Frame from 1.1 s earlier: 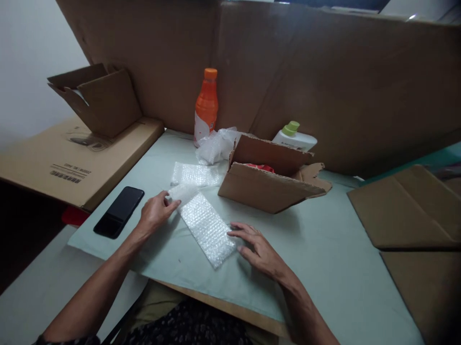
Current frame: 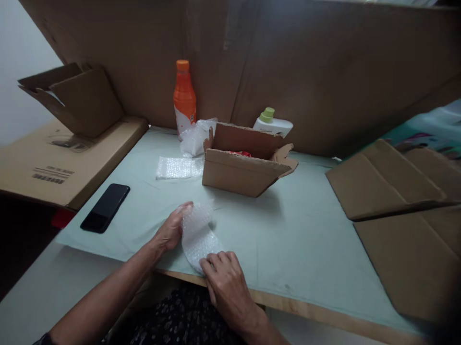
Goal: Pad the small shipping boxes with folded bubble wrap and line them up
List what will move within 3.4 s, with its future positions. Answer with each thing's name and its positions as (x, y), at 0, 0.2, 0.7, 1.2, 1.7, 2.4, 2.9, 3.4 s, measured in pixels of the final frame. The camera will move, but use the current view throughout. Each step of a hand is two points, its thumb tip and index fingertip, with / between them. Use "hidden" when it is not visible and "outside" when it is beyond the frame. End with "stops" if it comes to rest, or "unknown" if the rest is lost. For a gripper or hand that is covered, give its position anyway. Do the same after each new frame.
narrow bubble wrap strip: (200, 235) (196, 233) (227, 234) (222, 242) (219, 240) (225, 236) (224, 237) (228, 236)
left hand: (189, 204)/(193, 206) (173, 201)/(187, 212) (219, 210)/(223, 203) (210, 257)/(218, 260) (201, 257)/(214, 254) (210, 249)/(216, 230) (212, 251)/(220, 241) (208, 244)/(206, 232)
right hand: (211, 272)/(201, 269) (213, 276)/(202, 271) (223, 281)/(211, 273) (226, 240)/(217, 231) (235, 289)/(224, 265) (234, 262)/(235, 245) (231, 257)/(226, 248) (232, 250)/(229, 240)

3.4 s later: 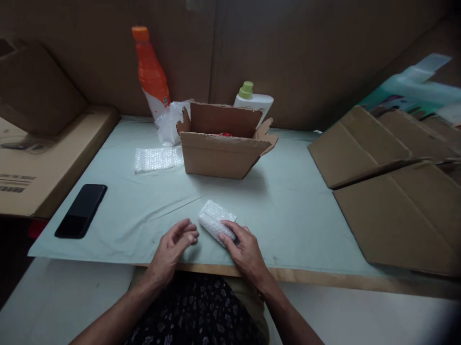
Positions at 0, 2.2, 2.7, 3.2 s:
narrow bubble wrap strip: (216, 220) (248, 136) stops
left hand: (194, 231)/(193, 219) (201, 164)/(220, 164) unknown
right hand: (220, 233)/(216, 224) (252, 126)/(247, 119) (294, 168)/(288, 168) (264, 166)/(266, 156)

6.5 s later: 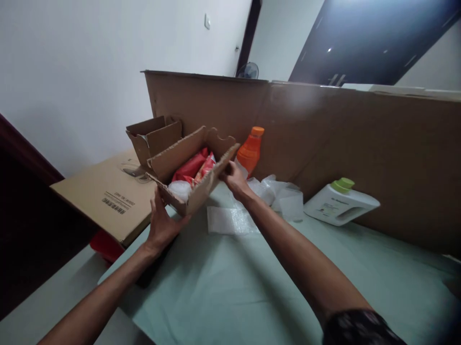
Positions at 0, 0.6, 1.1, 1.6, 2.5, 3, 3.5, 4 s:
small cardboard box with red snack packet: (193, 171) (175, 149) (181, 157) stops
large bubble wrap sheet: (281, 196) (281, 196) (281, 196) (283, 198) (290, 206) (310, 218) stops
small folded bubble wrap piece: (230, 220) (230, 220) (230, 220) (237, 225) (217, 227) (234, 224) stops

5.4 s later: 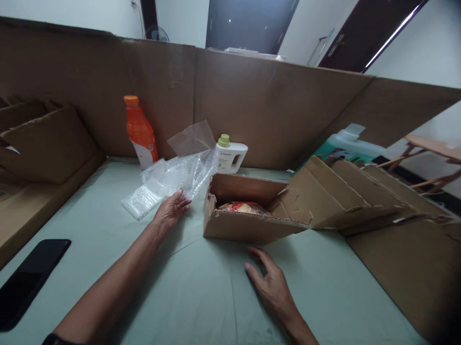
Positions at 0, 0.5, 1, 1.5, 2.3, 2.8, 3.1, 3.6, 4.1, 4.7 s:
small cardboard box with cracker packet: (251, 211) (250, 206) (227, 194) (209, 186) stops
large bubble wrap sheet: (189, 168) (168, 209) (125, 292) (113, 318) outside (186, 319) (201, 298) (201, 292) (205, 287) (203, 292)
right hand: (249, 263)/(246, 250) (266, 240)/(268, 240) (234, 217)/(239, 205) (226, 238)/(228, 226) (190, 259)/(196, 262) (264, 293)/(270, 291) (265, 299)/(266, 278) outside/(266, 317) (280, 327)/(270, 325) (264, 290)/(265, 278)

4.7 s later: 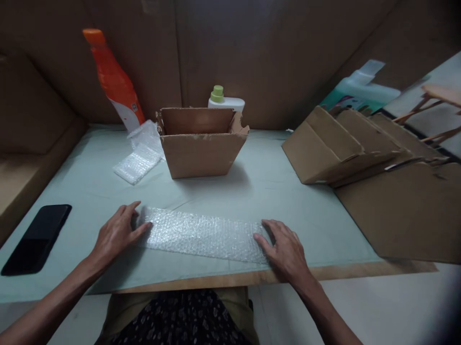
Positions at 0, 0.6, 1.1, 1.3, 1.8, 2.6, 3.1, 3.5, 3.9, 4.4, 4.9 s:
small cardboard box with cracker packet: (201, 145) (201, 145) (201, 145) (201, 145) (201, 145) (201, 145) (201, 145) (201, 145) (206, 140) (205, 139) (200, 135)
large bubble wrap sheet: (202, 235) (219, 259) (203, 241) (203, 226) (196, 224) (194, 217) (190, 229) (211, 202) (230, 85) (179, 134) (175, 127)
left hand: (147, 220)/(141, 207) (187, 190)/(191, 189) (177, 289)/(194, 258) (187, 244)/(190, 228) (188, 258)/(192, 235) (182, 228)/(185, 213) (187, 223)/(182, 208) (187, 172)/(181, 140) (177, 159)/(184, 158) (178, 160)/(184, 157) (165, 160)/(158, 138)
right hand: (257, 232)/(259, 224) (252, 290)/(247, 258) (227, 275)/(213, 265) (229, 265)/(234, 234) (210, 253)/(198, 251) (204, 238)/(197, 227) (200, 233)/(200, 209) (224, 206)/(220, 204) (246, 104)/(247, 101) (189, 136)/(184, 138) (234, 122)/(226, 116)

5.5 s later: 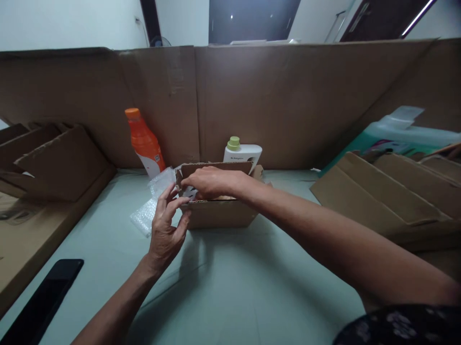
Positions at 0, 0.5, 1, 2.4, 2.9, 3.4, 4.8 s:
small cardboard box with cracker packet: (219, 201) (218, 197) (224, 196) hidden (85, 169) (83, 168) hidden
crumpled bubble wrap pile: (163, 182) (163, 182) (163, 182) (163, 182) (163, 182) (163, 182) (188, 188)
left hand: (189, 210)/(191, 200) (189, 213)/(193, 207) (201, 214)/(187, 188) unknown
right hand: (200, 192)/(185, 189) (201, 185)/(195, 188) (248, 210)/(251, 197) unknown

